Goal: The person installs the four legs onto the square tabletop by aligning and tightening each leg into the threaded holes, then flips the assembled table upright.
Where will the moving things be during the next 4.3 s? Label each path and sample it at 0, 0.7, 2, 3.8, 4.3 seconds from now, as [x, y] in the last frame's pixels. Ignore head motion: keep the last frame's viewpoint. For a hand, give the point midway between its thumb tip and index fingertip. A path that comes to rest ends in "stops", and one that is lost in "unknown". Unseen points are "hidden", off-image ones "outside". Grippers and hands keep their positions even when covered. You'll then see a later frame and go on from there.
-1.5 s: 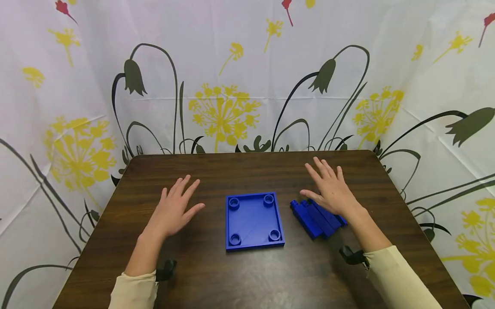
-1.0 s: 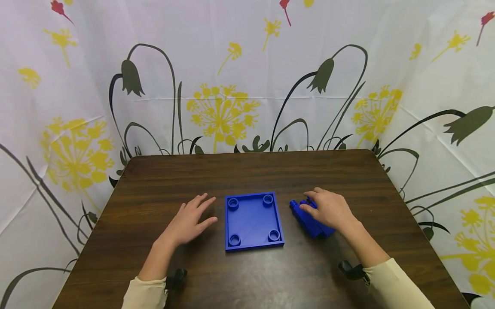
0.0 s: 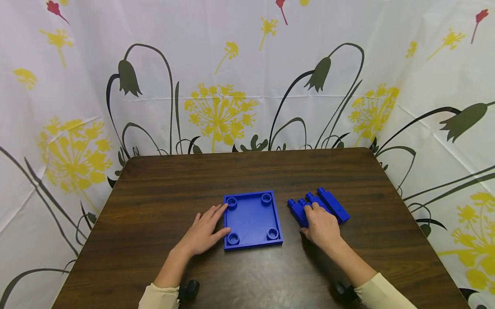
blue square table leg: [301, 216] [298, 216] [297, 220] [281, 189] [262, 189]
right hand: [294, 220] [293, 220] [296, 223] [267, 185] [250, 184]

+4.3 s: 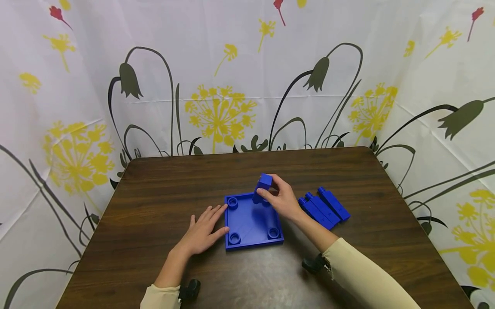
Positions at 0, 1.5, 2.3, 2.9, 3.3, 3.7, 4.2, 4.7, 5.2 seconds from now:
blue square table leg: [262, 188] [232, 190] stops
right hand: [250, 184] [220, 186] [221, 187] [220, 189] stops

